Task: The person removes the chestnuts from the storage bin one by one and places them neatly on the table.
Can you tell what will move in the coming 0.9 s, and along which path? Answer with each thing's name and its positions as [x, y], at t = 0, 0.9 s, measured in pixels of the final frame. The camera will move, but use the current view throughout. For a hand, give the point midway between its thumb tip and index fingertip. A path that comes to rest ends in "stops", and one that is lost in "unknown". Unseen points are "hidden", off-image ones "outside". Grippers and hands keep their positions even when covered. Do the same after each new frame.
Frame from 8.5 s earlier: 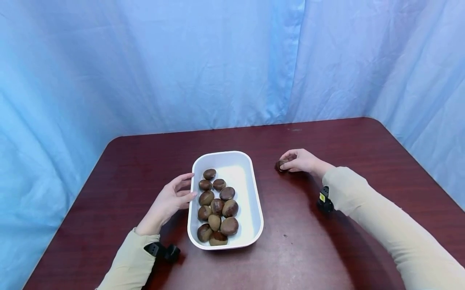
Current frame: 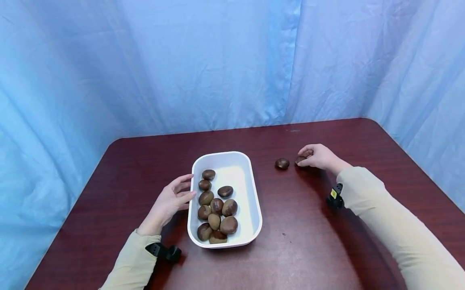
right hand: [300, 159] [290, 159]

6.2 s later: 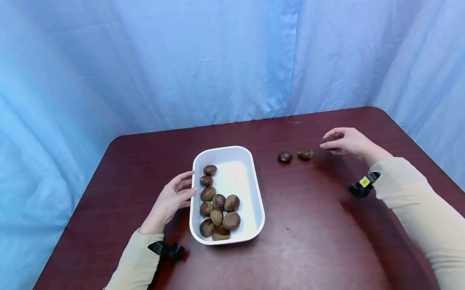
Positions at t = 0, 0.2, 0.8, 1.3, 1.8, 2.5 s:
dark brown chestnut: [333, 140] [336, 145] [331, 151] [330, 150] [331, 151] hidden
right hand: [322, 144] [328, 149] [326, 154] [326, 152] [334, 146] [301, 159]

